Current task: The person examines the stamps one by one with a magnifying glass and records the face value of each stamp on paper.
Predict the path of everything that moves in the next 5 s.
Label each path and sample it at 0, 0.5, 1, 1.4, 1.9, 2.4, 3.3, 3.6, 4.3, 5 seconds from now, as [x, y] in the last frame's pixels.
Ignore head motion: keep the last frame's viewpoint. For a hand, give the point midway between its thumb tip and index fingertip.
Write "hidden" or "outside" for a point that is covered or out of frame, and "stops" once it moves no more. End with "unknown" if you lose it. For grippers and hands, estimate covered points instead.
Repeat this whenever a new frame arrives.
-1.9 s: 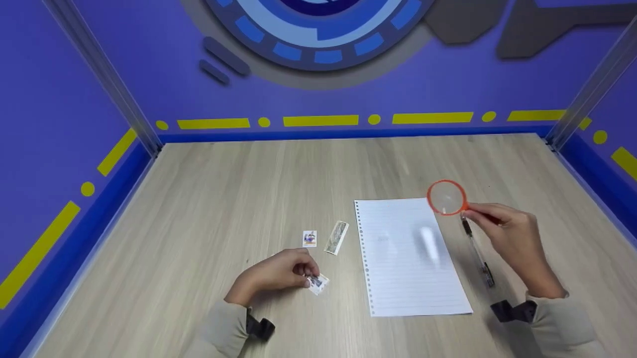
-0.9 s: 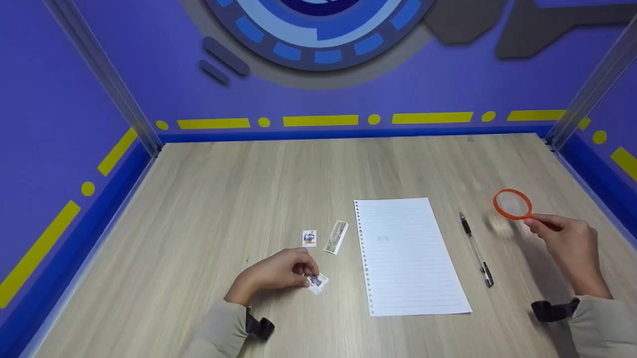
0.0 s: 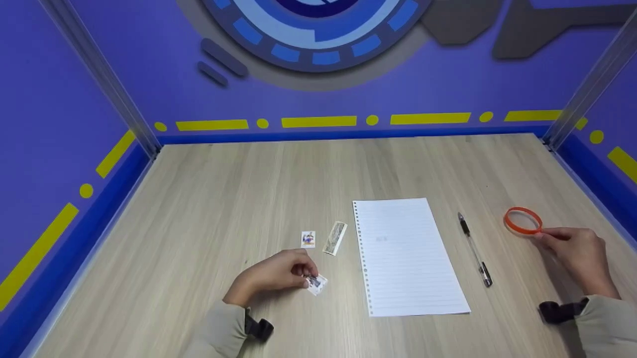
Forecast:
left hand: [315, 284] [315, 285] [314, 284] [315, 282] [318, 277] [335, 265] [377, 276] stops
right hand: [538, 238] [536, 242] [537, 247] [538, 246] [540, 241] [538, 236] [506, 227] [493, 228] [471, 231] [466, 233]

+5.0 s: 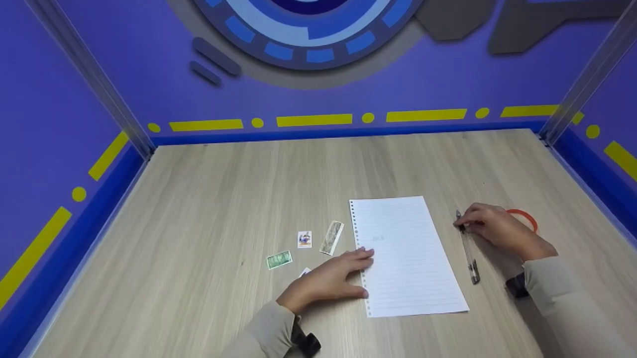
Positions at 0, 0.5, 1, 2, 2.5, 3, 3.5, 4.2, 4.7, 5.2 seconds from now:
clear pen with black grip: [468, 248] [453, 246] [454, 227] [511, 207] [509, 215] [495, 226] [475, 233] [431, 237] [419, 234] [419, 238]
right hand: [463, 230] [465, 234] [468, 229] [482, 220] [473, 222] [452, 227] [436, 241] [401, 250] [393, 250] [392, 251]

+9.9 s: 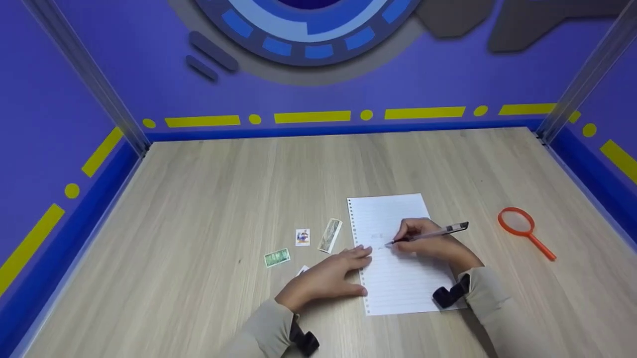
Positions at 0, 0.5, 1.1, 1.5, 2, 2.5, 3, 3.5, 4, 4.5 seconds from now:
clear pen with black grip: [427, 235] [426, 235] [426, 236] [427, 235] [427, 236] [428, 236] [428, 233] [430, 229] [433, 229] [441, 229]
right hand: [399, 248] [399, 248] [400, 249] [399, 249] [399, 250] [401, 251] [403, 250] [402, 242] [403, 241] [408, 238]

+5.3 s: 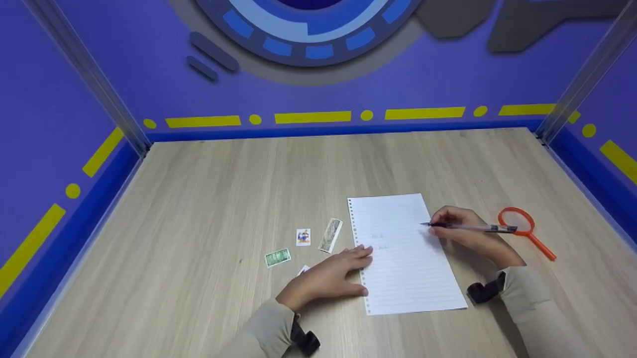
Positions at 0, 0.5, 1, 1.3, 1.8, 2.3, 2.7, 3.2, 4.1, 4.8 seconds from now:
clear pen with black grip: [469, 227] [487, 224] [494, 225] [495, 223] [492, 227] [488, 237] [475, 247] stops
right hand: [433, 232] [450, 228] [459, 226] [461, 225] [462, 225] [464, 228] [467, 228] [464, 228] [471, 224] [494, 218]

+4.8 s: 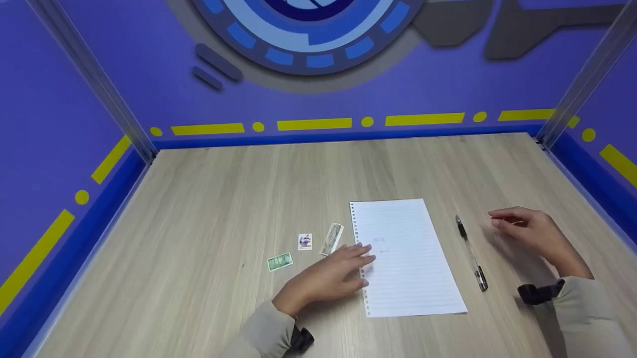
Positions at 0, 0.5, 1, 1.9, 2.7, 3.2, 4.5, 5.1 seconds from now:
orange magnifying glass: [522, 225] [522, 225] [522, 225] [522, 231] [522, 230] [521, 231] [495, 214] [449, 201]
left hand: [372, 272] [351, 251] [319, 239] [307, 244] stops
right hand: [493, 222] [509, 224] [523, 226] [532, 236] [533, 247] [534, 248] [506, 228] [464, 211]

